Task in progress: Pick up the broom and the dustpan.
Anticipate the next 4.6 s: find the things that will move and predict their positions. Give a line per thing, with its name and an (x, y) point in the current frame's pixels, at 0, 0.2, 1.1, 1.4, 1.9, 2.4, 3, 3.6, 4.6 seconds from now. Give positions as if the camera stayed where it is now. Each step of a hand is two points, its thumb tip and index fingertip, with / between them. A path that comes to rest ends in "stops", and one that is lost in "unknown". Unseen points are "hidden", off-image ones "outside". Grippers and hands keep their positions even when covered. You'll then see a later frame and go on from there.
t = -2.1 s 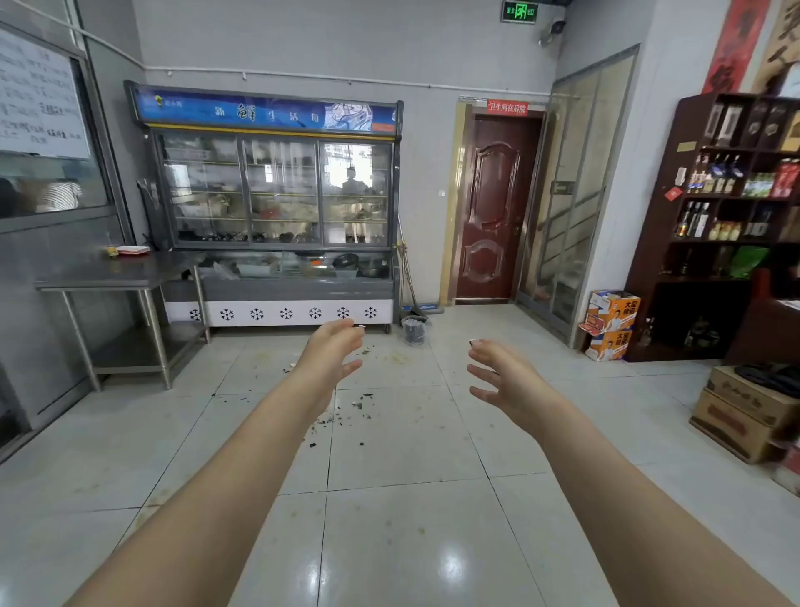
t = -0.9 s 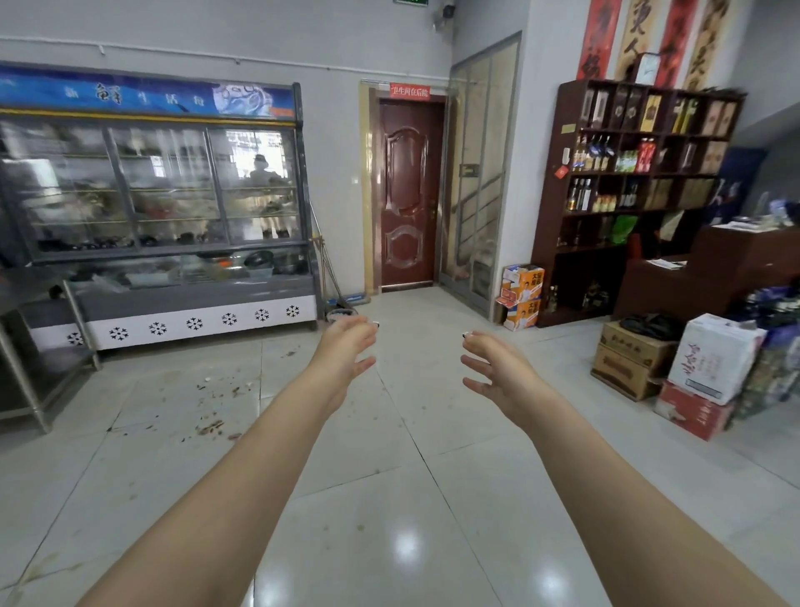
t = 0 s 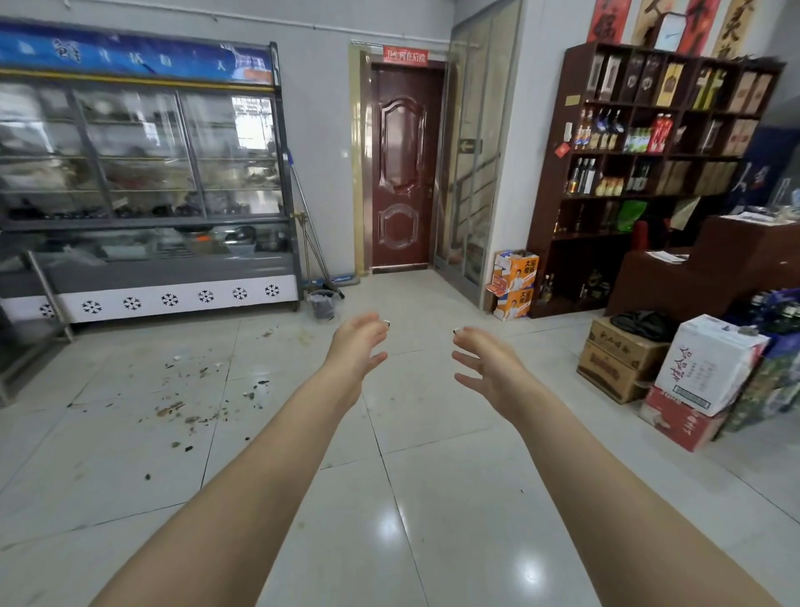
left hand: (384, 325)/(380, 316) (397, 312)/(392, 304) (438, 243)/(434, 241) (484, 247)/(477, 246) (507, 230)/(498, 228) (493, 208)/(488, 206) (488, 203)/(482, 202) (486, 198)/(481, 196) (445, 193)/(442, 192)
right hand: (456, 331)/(457, 331) (459, 317)/(459, 317) (478, 248)/(480, 249) (516, 245)/(513, 247) (537, 227)/(531, 230) (519, 210)/(515, 211) (507, 205)/(503, 204) (500, 200)/(496, 201) (458, 194)/(456, 194)

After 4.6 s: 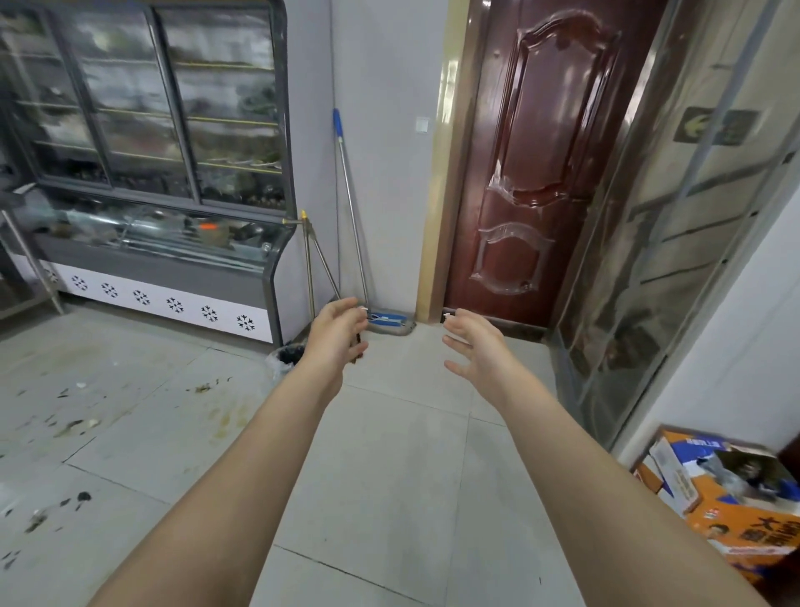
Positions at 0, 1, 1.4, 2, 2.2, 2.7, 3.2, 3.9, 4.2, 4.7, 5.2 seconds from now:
left hand: (362, 313)/(359, 302) (424, 225)/(417, 223) (398, 203)/(394, 201) (381, 196)/(376, 195) (379, 193)/(374, 193) (355, 193)/(350, 194) (331, 197)/(327, 199) (316, 213)/(312, 217) (311, 220)/(308, 222) (305, 225)/(304, 226) (303, 220)/(298, 218)
right hand: (445, 320)/(449, 312) (460, 228)/(457, 229) (425, 204)/(424, 206) (397, 194)/(396, 195) (391, 192)/(389, 194) (367, 190)/(364, 193) (339, 196)/(337, 198) (320, 212)/(319, 218) (314, 217)/(313, 222) (305, 221)/(306, 224) (311, 224)/(313, 226)

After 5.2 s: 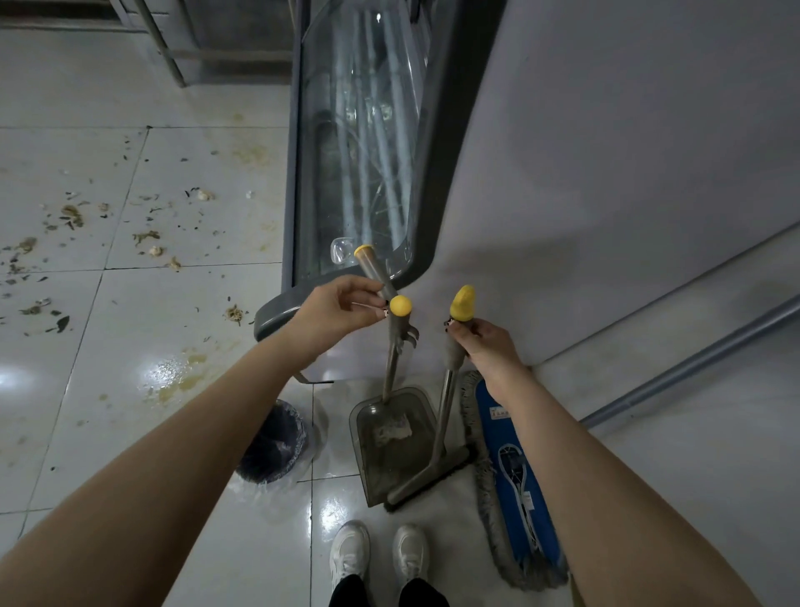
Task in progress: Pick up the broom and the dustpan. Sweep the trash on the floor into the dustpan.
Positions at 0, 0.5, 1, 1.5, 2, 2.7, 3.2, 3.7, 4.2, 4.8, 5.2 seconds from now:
grey broom with yellow-tipped handle: (446, 404) (448, 415) (438, 449) (417, 474) (443, 476) (463, 516) (503, 521) (513, 587) outside outside outside
long-handled grey dustpan: (392, 436) (392, 436) (353, 439) (346, 425) (326, 478) (300, 558) outside outside hidden hidden hidden
left hand: (379, 317)/(382, 293) (379, 311)/(383, 286) (376, 313)/(396, 279) (383, 334)/(387, 312) (404, 377)/(375, 375) (426, 432)/(409, 457) outside outside unknown
right hand: (445, 321)/(446, 329) (443, 325)/(449, 341) (428, 337)/(429, 364) (406, 341)/(409, 381) (464, 370)/(459, 408) (504, 476)/(499, 527) outside outside unknown

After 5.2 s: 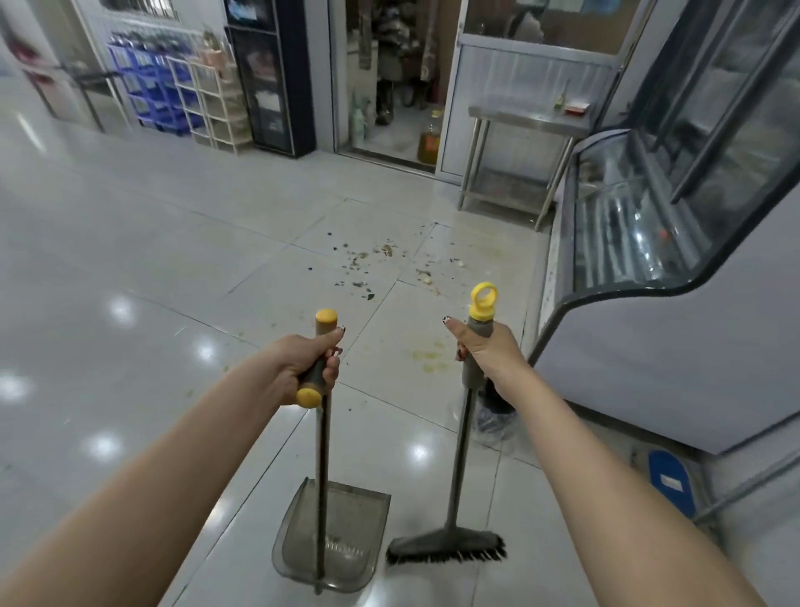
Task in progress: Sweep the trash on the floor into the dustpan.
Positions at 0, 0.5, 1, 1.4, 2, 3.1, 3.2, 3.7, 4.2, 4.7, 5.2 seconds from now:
grey broom with yellow-tipped handle: (464, 438) (353, 337) (335, 245) (307, 203) (290, 165) (296, 146) (293, 146) (286, 150) (286, 156) (286, 175) (294, 171)
long-handled grey dustpan: (331, 529) (232, 406) (255, 273) (242, 219) (228, 168) (244, 133) (246, 134) (251, 137) stops
left hand: (347, 334)/(337, 351) (262, 268)/(253, 283) (262, 191)/(254, 198) (249, 154)/(241, 157) (247, 130)/(238, 130) (268, 119)/(258, 115) (269, 122)/(259, 119) (273, 131)/(264, 129) stops
right hand: (444, 319)/(463, 342) (343, 250)/(356, 265) (324, 183)/(332, 193) (302, 154)/(307, 160) (294, 134)/(295, 135) (306, 131)/(308, 135) (305, 135)/(304, 136) (298, 139)/(300, 147) (297, 144)/(301, 156) (288, 174)/(290, 177) (297, 171)/(299, 171)

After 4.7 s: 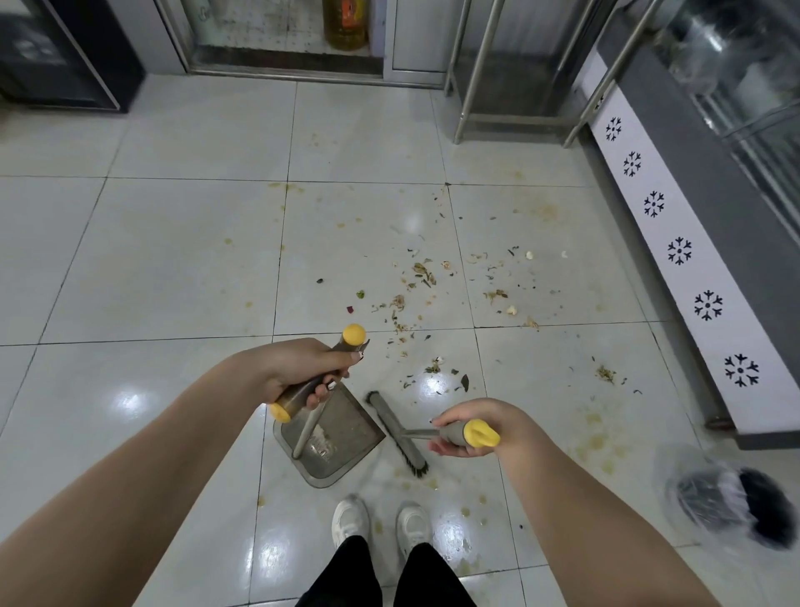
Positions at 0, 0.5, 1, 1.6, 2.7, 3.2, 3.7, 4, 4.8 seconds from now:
grey broom with yellow-tipped handle: (425, 434) (435, 411) (432, 349) (450, 280) (413, 261) (436, 261) (358, 228) (341, 250) (416, 258)
long-handled grey dustpan: (326, 434) (324, 430) (315, 397) (360, 256) (336, 194) (340, 191) (294, 202) (284, 202) (333, 220)
scattered food scraps: (419, 304) (419, 304) (419, 304) (419, 304) (411, 236) (415, 237) (398, 218) (398, 227) (415, 243)
left hand: (363, 357)/(342, 376) (353, 344)/(334, 361) (333, 289)/(312, 306) (366, 200)/(347, 210) (360, 162)/(340, 161) (353, 167)/(328, 164) (320, 159)/(296, 158) (309, 166)/(286, 165) (358, 172)/(334, 170)
right hand: (431, 431)/(436, 435) (448, 410)/(458, 413) (447, 383)/(452, 383) (464, 308)/(476, 315) (442, 282)/(446, 286) (454, 280)/(464, 290) (371, 250)/(378, 257) (354, 254)/(362, 269) (442, 271)/(454, 288)

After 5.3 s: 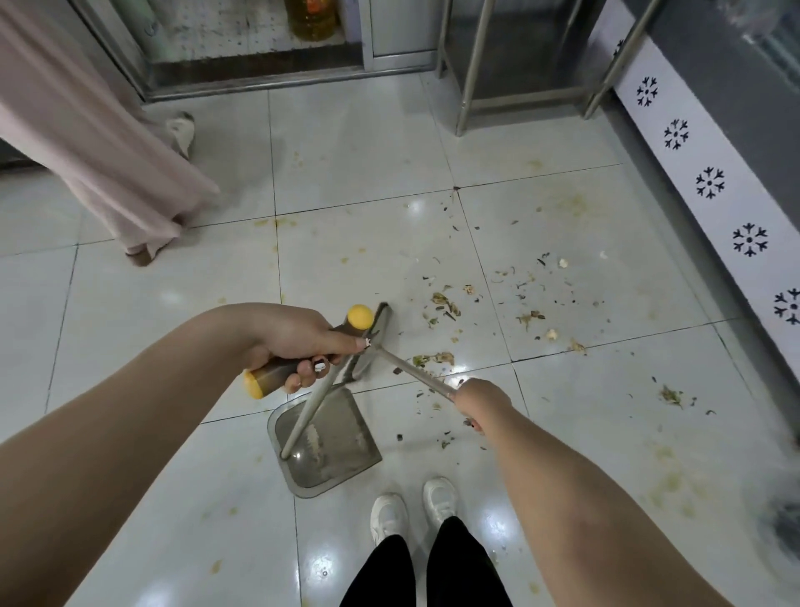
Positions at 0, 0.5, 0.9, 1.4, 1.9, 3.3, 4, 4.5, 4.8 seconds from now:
grey broom with yellow-tipped handle: (422, 377) (485, 392) (477, 424) (504, 426) (504, 435) (596, 361) (509, 222) (449, 164) (422, 161)
long-handled grey dustpan: (322, 439) (301, 481) (292, 492) (285, 500) (326, 473) (456, 399) (381, 236) (348, 150) (342, 120)
scattered food scraps: (444, 348) (444, 376) (444, 393) (451, 421) (480, 394) (596, 357) (486, 245) (447, 143) (437, 126)
left hand: (367, 349)/(331, 359) (350, 371)/(310, 382) (358, 376)/(316, 388) (330, 324)/(295, 352) (358, 310)/(340, 344) (439, 259)/(437, 292) (364, 114)/(353, 133) (339, 57)/(325, 62) (343, 46)/(329, 50)
right hand: (462, 399)/(468, 407) (533, 408)/(555, 437) (526, 436)/(547, 455) (565, 420)/(596, 433) (570, 449)/(572, 443) (650, 355)/(663, 355) (558, 225)/(561, 222) (485, 169)/(502, 176) (446, 165)/(459, 177)

